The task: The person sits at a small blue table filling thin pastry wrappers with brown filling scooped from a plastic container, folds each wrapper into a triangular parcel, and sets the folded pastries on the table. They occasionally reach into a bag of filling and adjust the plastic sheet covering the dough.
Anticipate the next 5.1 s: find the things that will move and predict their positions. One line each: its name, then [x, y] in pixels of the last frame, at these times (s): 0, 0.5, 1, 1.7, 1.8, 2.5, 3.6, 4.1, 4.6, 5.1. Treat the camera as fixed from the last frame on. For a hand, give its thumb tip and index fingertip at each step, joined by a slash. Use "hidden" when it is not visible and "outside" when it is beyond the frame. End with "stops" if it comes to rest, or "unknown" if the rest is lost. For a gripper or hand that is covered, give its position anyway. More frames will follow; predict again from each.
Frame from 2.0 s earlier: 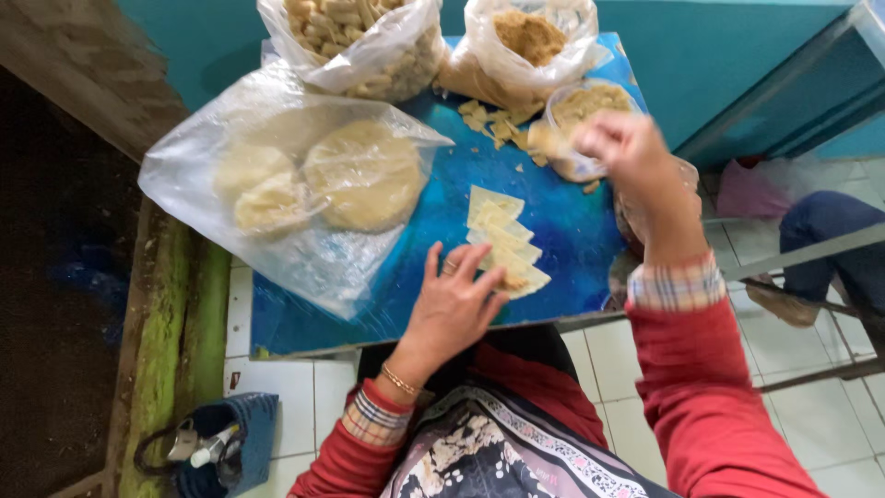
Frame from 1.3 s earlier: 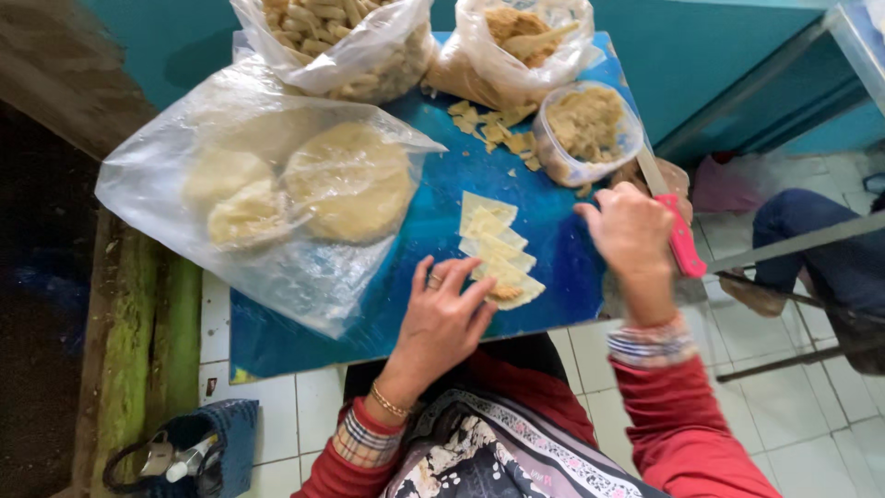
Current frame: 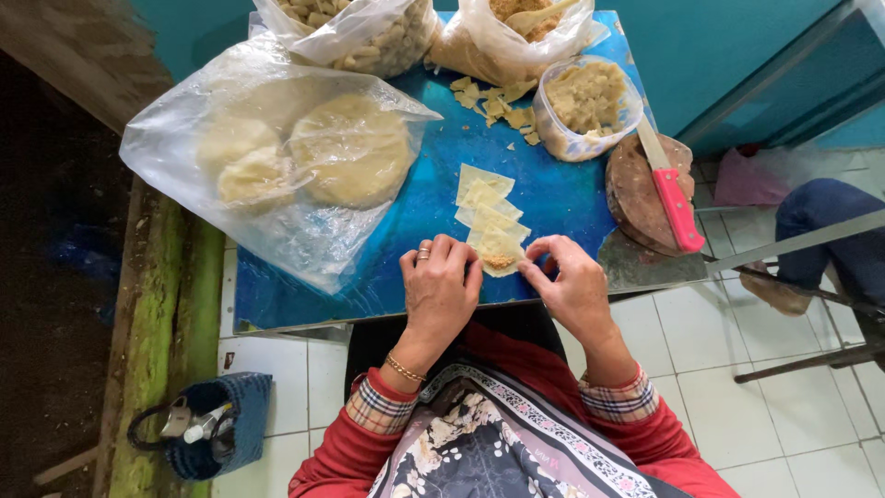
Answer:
left hand: [478, 262]/[472, 262] [489, 259]/[480, 258] [505, 267]/[501, 259] [501, 263]/[496, 263] [498, 272]/[495, 272] [497, 288]/[493, 284] [492, 267]/[494, 261] [483, 243]/[478, 246] [481, 264]/[477, 239] [485, 264]/[479, 242]
right hand: [520, 263]/[531, 251] [523, 264]/[528, 243] [513, 275]/[513, 251] [513, 269]/[514, 262] [512, 272]/[514, 267] [504, 280]/[508, 274] [514, 266]/[508, 256] [499, 250]/[496, 236] outside [582, 142]/[586, 129]

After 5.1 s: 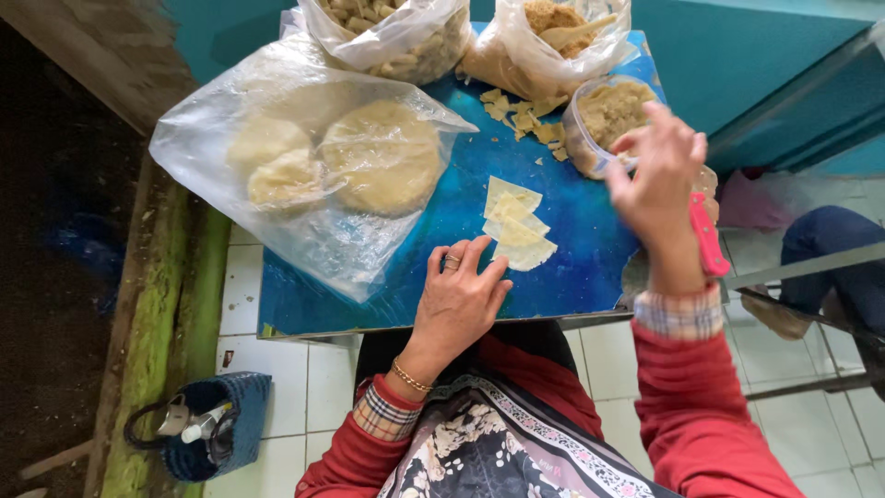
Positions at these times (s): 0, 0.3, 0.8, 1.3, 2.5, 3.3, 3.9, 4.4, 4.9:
small plastic spoon: [574, 35] [574, 35] [580, 37] [584, 38] [545, 225] [558, 43] stops
left hand: [508, 284]/[503, 262] [507, 285]/[503, 261] [506, 283]/[501, 260] [503, 281]/[498, 260] [504, 270]/[509, 241] [495, 267]/[488, 259] [497, 256]/[487, 255] [513, 266]/[513, 244] [514, 267]/[515, 253]
right hand: [604, 168]/[608, 155] [518, 275]/[512, 232] [562, 21]/[567, 19] [595, 31]/[591, 37] [568, 229]/[554, 218] [557, 135]/[570, 131] [535, 252]/[544, 236] [539, 254]/[551, 229] [534, 256]/[540, 246]

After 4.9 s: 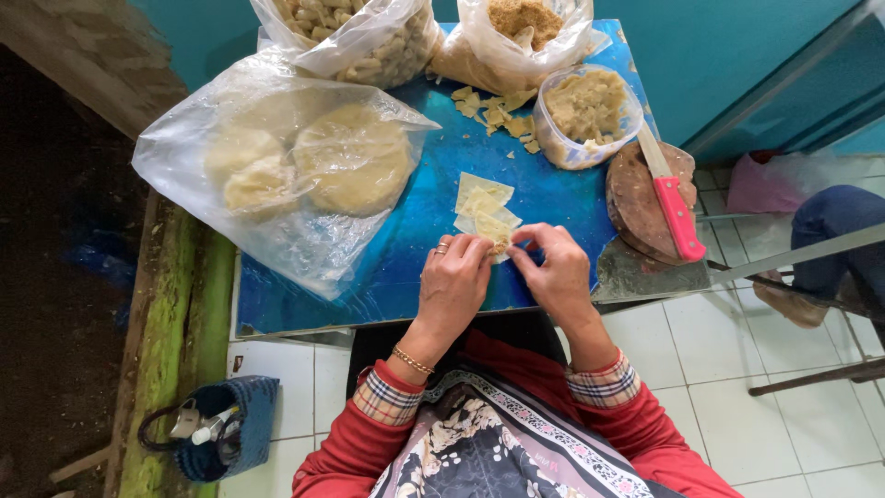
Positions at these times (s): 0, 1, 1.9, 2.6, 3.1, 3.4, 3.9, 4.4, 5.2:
thin pastry wrapper: [499, 248] [489, 272] [486, 270] [486, 260] [480, 255] [483, 228] outside hidden hidden
left hand: [489, 260]/[489, 246] [486, 281]/[479, 282] [483, 267]/[473, 264] [483, 275]/[483, 265] [481, 263]/[471, 265] [481, 259]/[468, 240] [483, 264]/[476, 262] [487, 267]/[480, 263] [459, 225]/[450, 195]
right hand: [511, 248]/[517, 238] [494, 286]/[501, 278] [493, 283]/[497, 275] [495, 266]/[492, 257] [488, 278]/[489, 250] [497, 238]/[499, 227] outside [475, 131]/[477, 125] [503, 192]/[493, 175]

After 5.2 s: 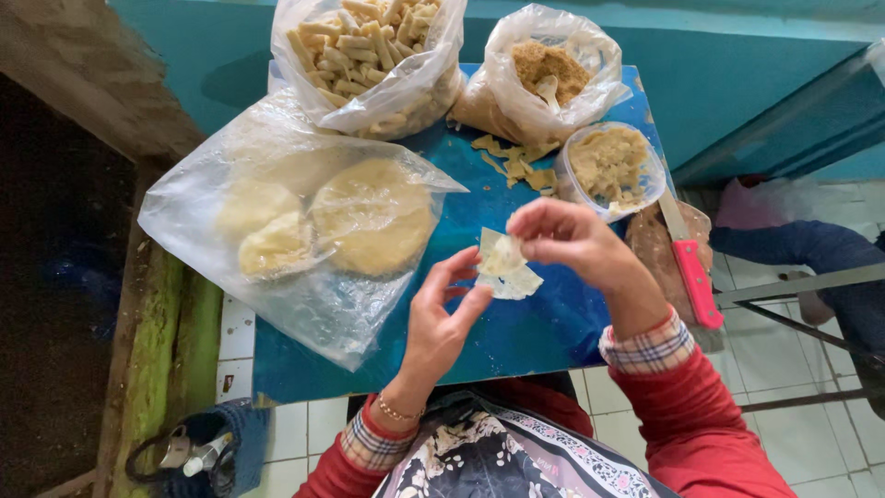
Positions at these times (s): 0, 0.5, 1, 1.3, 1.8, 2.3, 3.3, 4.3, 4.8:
small plastic spoon: [549, 91] [549, 91] [549, 91] [549, 91] [549, 91] [549, 91] [551, 88] [573, 87] [571, 80]
small pastry scrap: [507, 250] [520, 283] hidden hidden hidden hidden hidden hidden hidden
left hand: [484, 289]/[475, 256] [508, 292]/[505, 287] [489, 292]/[497, 283] [485, 307]/[493, 293] [486, 308]/[497, 286] [488, 309]/[503, 284] [488, 311]/[494, 280] [489, 301]/[491, 284] [493, 306]/[496, 289]
right hand: [526, 251]/[516, 232] [528, 287]/[526, 273] [506, 287]/[506, 277] [538, 283]/[530, 265] [592, 223]/[595, 214] [592, 219]/[603, 203] [549, 97]/[564, 97] [614, 84]/[602, 93] [588, 67]/[588, 67]

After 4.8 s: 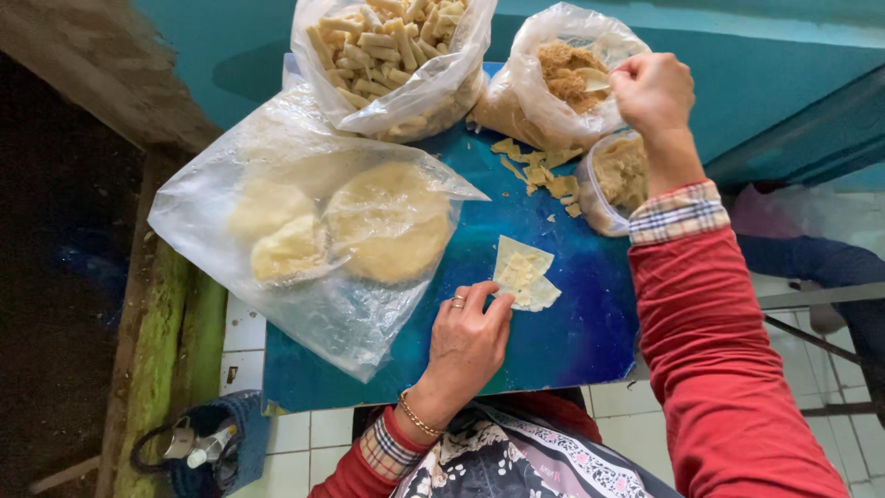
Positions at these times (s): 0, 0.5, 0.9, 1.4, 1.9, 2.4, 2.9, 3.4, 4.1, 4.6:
small plastic spoon: [595, 82] [553, 250] [539, 282] [550, 272] [590, 78] [595, 95] stops
torn thin pastry wrapper: [534, 295] [534, 295] [534, 295] [534, 295] [534, 295] [534, 295] [527, 297] [519, 298] [518, 285] [519, 280]
left hand: [507, 314]/[510, 298] [495, 301]/[501, 277] [504, 312]/[523, 285] [502, 311]/[514, 288] [493, 304]/[488, 295] [501, 295]/[489, 291] [504, 291]/[499, 282] [508, 308]/[510, 292] [509, 270]/[501, 269] [507, 264]/[500, 266]
right hand: [613, 69]/[612, 68] [580, 245]/[574, 241] [559, 283]/[556, 271] [576, 269]/[571, 259] [618, 56]/[621, 55] [552, 294]/[564, 288] [535, 298]/[542, 286] [526, 306]/[517, 291] [520, 290]/[525, 284] [525, 280]/[529, 275]

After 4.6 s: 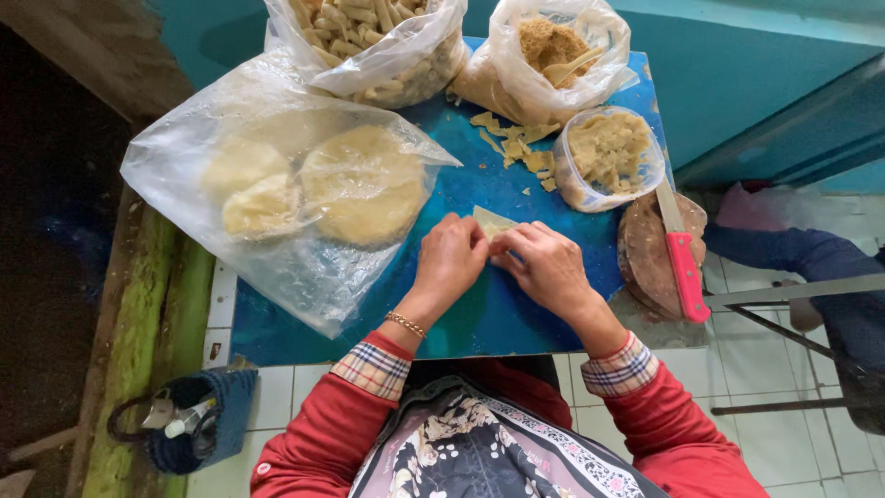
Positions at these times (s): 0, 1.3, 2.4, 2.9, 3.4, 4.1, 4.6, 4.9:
torn thin pastry wrapper: [489, 249] [492, 242] [504, 310] [501, 285] [508, 294] [503, 280] outside hidden
left hand: [483, 238]/[476, 240] [482, 251]/[481, 249] [492, 308]/[487, 306] [493, 289]/[489, 288] [501, 303]/[497, 301] [494, 289]/[498, 262] [490, 290]/[494, 258] [490, 287]/[489, 258]
right hand: [499, 253]/[503, 248] [500, 238]/[500, 230] [507, 309]/[505, 295] [504, 302]/[507, 292] [510, 311]/[516, 298] [508, 304]/[514, 275] outside [564, 47]/[588, 42]

